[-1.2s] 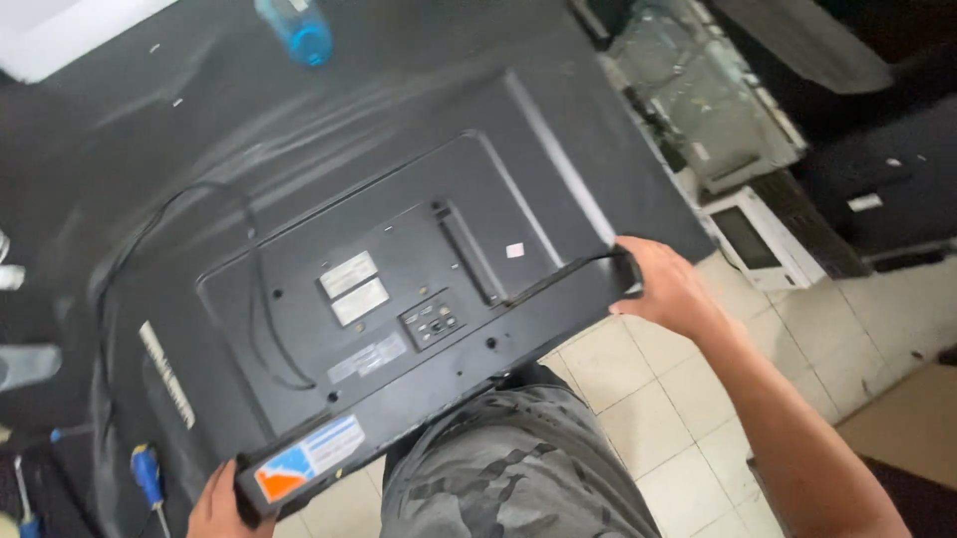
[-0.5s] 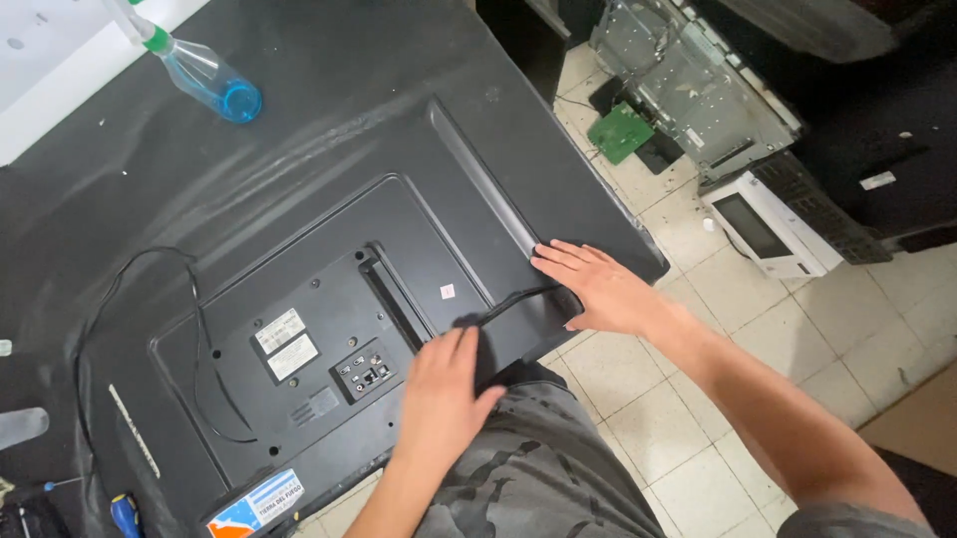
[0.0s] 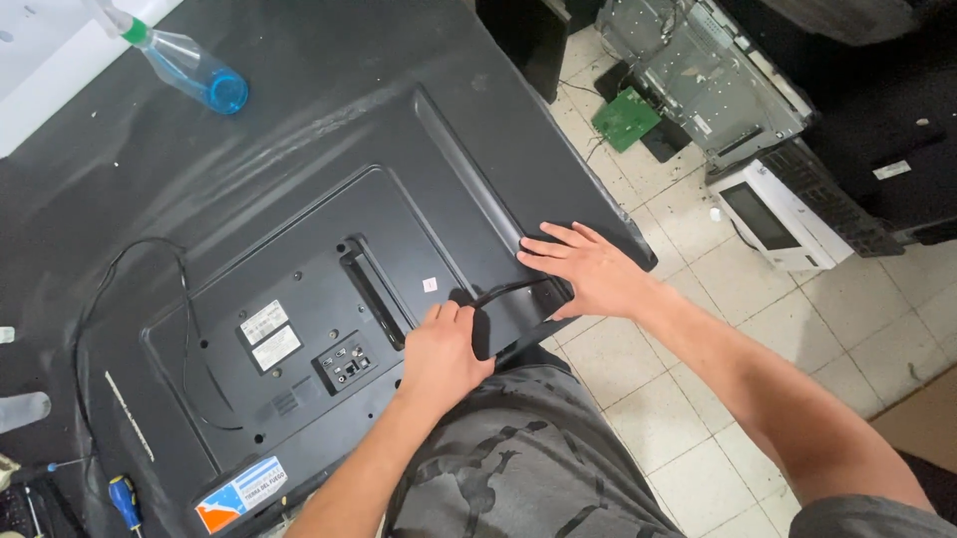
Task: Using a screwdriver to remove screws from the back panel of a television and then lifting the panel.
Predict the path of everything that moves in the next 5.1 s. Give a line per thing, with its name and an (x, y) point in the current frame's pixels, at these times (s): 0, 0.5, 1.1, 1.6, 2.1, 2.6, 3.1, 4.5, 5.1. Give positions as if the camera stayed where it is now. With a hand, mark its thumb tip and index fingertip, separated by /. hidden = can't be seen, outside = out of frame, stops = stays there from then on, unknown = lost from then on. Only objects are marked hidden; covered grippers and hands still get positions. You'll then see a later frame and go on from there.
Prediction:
black television with back panel: (309, 321) (318, 312) (329, 307) (327, 307) (313, 319) (306, 332) stops
short blue and yellow screwdriver: (127, 507) (127, 507) (127, 507) (127, 507) (127, 507) (127, 507) (136, 497) outside outside
left hand: (492, 360)/(467, 323) (353, 462)/(284, 431) (274, 518)/(240, 470) outside/(213, 491) outside/(212, 493) outside/(127, 537) (153, 500)/(136, 514) outside outside
right hand: (561, 322)/(522, 260) (487, 370)/(460, 319) (490, 355)/(466, 322) (483, 373)/(450, 328) (474, 380)/(452, 330) (455, 394)/(449, 369) (438, 422)/(421, 368) outside (399, 466)/(394, 465)

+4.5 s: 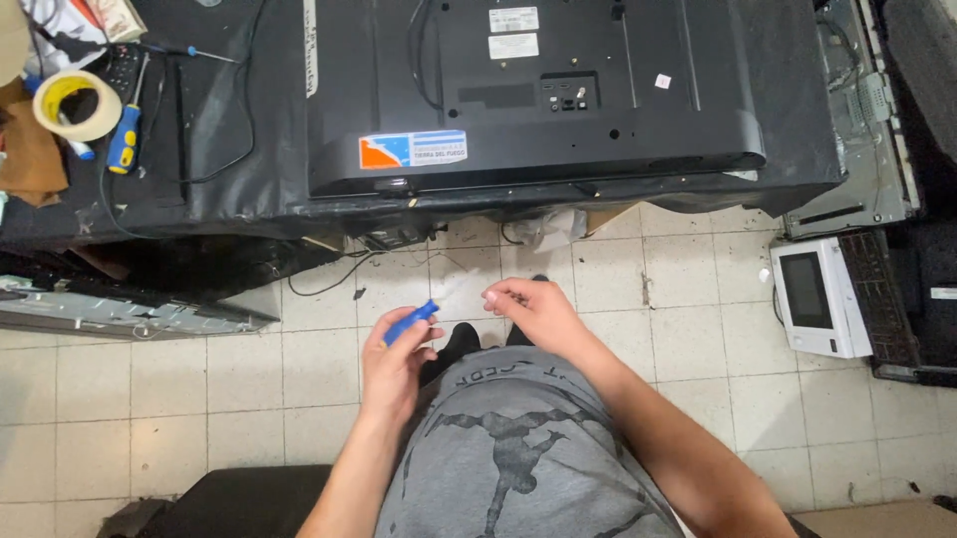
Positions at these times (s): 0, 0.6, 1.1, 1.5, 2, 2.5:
short blue and yellow screwdriver: (420, 315) (267, 202) (244, 170) (234, 167) stops
left hand: (427, 323)/(414, 311) (287, 209)/(264, 213) (249, 179)/(230, 168) (416, 136)/(395, 117) (471, 114)/(434, 95) (472, 107)/(437, 89)
right hand: (492, 297)/(483, 296) (602, 173)/(598, 171) (563, 125)/(558, 119) (591, 82)/(619, 60) (589, 97)/(612, 63) (595, 89)/(615, 70)

